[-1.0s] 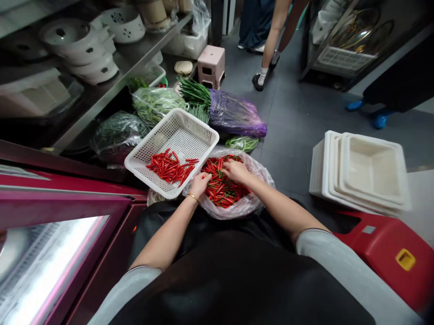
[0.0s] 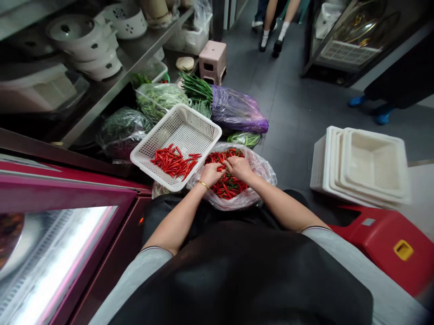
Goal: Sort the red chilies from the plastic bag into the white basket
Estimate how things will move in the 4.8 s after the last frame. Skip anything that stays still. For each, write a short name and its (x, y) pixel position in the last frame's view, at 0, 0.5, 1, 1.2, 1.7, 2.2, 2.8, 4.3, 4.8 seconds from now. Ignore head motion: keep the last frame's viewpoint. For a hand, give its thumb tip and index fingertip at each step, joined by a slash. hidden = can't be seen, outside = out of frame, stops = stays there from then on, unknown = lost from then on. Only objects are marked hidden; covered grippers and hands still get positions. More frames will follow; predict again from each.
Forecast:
handful of red chilies: (220, 169) (210, 168) (211, 172) (204, 165) (215, 166) (211, 167) (212, 165) (212, 171) (177, 148)
left hand: (225, 169)/(222, 170) (219, 172)/(214, 173) (220, 173)/(212, 177) (214, 167)/(211, 171) (216, 170)/(221, 161) (222, 168)/(219, 171) (220, 167)/(215, 169) (221, 177)/(218, 173) (188, 151)/(179, 138)
right hand: (225, 160)/(229, 164) (225, 172)/(227, 173) (229, 176)/(231, 176) (233, 174)/(235, 173) (226, 163)/(230, 167) (235, 178)/(236, 178) (228, 168)/(231, 173) (226, 171)/(229, 175) (230, 162)/(233, 161)

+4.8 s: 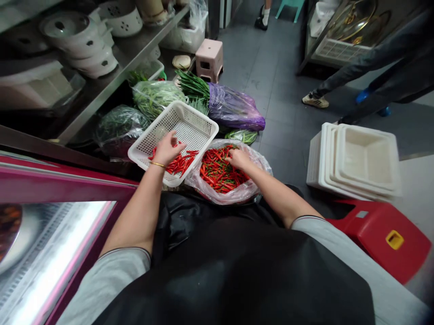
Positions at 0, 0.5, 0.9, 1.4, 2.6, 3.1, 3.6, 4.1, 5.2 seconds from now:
handful of red chilies: hidden hidden hidden (206, 158) (200, 168) (210, 166) (222, 181) (208, 174) (201, 173)
left hand: (186, 147)/(177, 135) (226, 169)/(229, 168) (228, 166)/(223, 170) (213, 161)/(211, 159) (202, 153)/(206, 169) (219, 159)/(217, 164) (231, 182)/(226, 184) (219, 173)/(216, 176) (208, 166)/(205, 166)
right hand: (228, 159)/(231, 157) (226, 161)/(231, 165) (227, 158)/(234, 162) (236, 167)/(234, 160) (236, 158)/(235, 157) (222, 165)/(222, 165) (219, 198)/(226, 202) (219, 181)/(223, 193) (219, 157)/(223, 156)

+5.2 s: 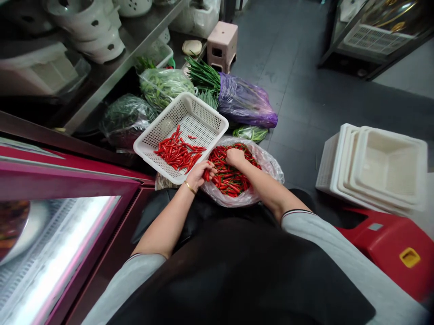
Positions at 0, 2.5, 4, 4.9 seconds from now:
handful of red chilies: (207, 172) (224, 179) (216, 159) (217, 158)
left hand: (214, 165)/(212, 165) (235, 172)/(227, 179) (223, 163)/(219, 161) (224, 162)/(218, 161)
right hand: (226, 155)/(230, 154) (247, 165)/(246, 164) (224, 150)/(225, 151) (225, 152)/(226, 157)

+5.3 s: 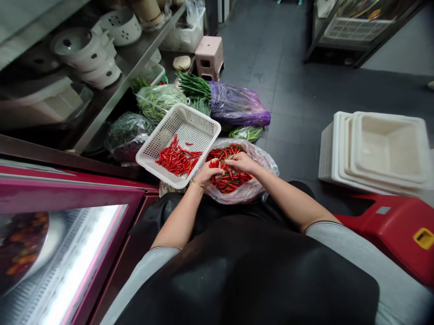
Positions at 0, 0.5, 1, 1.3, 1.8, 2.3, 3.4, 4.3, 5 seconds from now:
handful of red chilies: (214, 163) (215, 165) (215, 166) (215, 160) (216, 159) (218, 159) (176, 152) hidden hidden
left hand: (226, 172)/(220, 168) (226, 171)/(219, 167) (224, 172)/(216, 168) (224, 165)/(219, 162) (224, 163)/(217, 160) (227, 165)/(222, 158) (189, 155)/(180, 141) (217, 174)/(214, 174) (209, 163)/(208, 162)
right hand: (223, 163)/(227, 168) (220, 160)/(224, 167) (229, 168)/(231, 168) (227, 151)/(228, 155) (228, 152)/(230, 154) (224, 151)/(225, 156) (230, 170)/(229, 166) (224, 183)/(227, 182) (220, 174)/(223, 173)

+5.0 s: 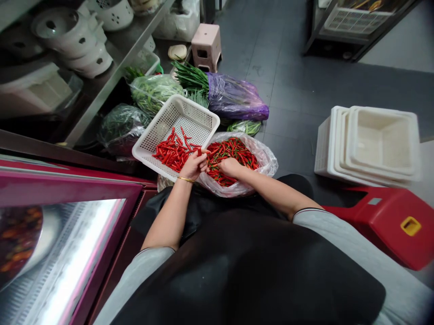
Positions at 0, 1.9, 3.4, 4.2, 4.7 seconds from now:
handful of red chilies: (203, 153) hidden (195, 174) (210, 162) (213, 167)
left hand: (208, 155)/(207, 155) (222, 200)/(222, 203) (203, 164)/(202, 169) (222, 165)/(215, 166) (224, 169)/(222, 167)
right hand: (219, 168)/(222, 166) (233, 183)/(234, 179) (216, 177)/(220, 175) (233, 163)/(236, 168) (234, 158)/(236, 163)

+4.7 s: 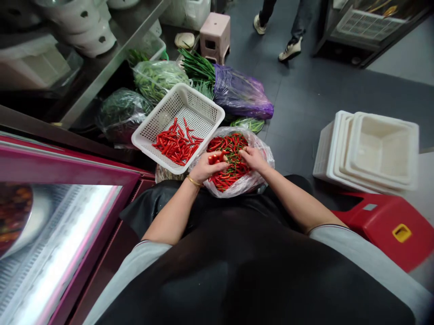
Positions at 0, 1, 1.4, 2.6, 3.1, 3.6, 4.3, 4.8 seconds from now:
handful of red chilies: (216, 159) (200, 162) (221, 153) hidden hidden hidden hidden hidden
left hand: (227, 162)/(224, 160) (197, 149)/(201, 154) (236, 159)/(227, 161) (235, 178)/(231, 178) (219, 166)/(225, 167) (230, 171)/(231, 174) (236, 186)/(235, 186) (212, 159)/(213, 163)
right hand: (237, 152)/(238, 158) (229, 170)/(230, 170) (229, 151)/(230, 153) (236, 158)/(237, 161) (235, 166)/(239, 167) (241, 172)/(241, 174) (235, 164)/(235, 151) (222, 164)/(223, 165)

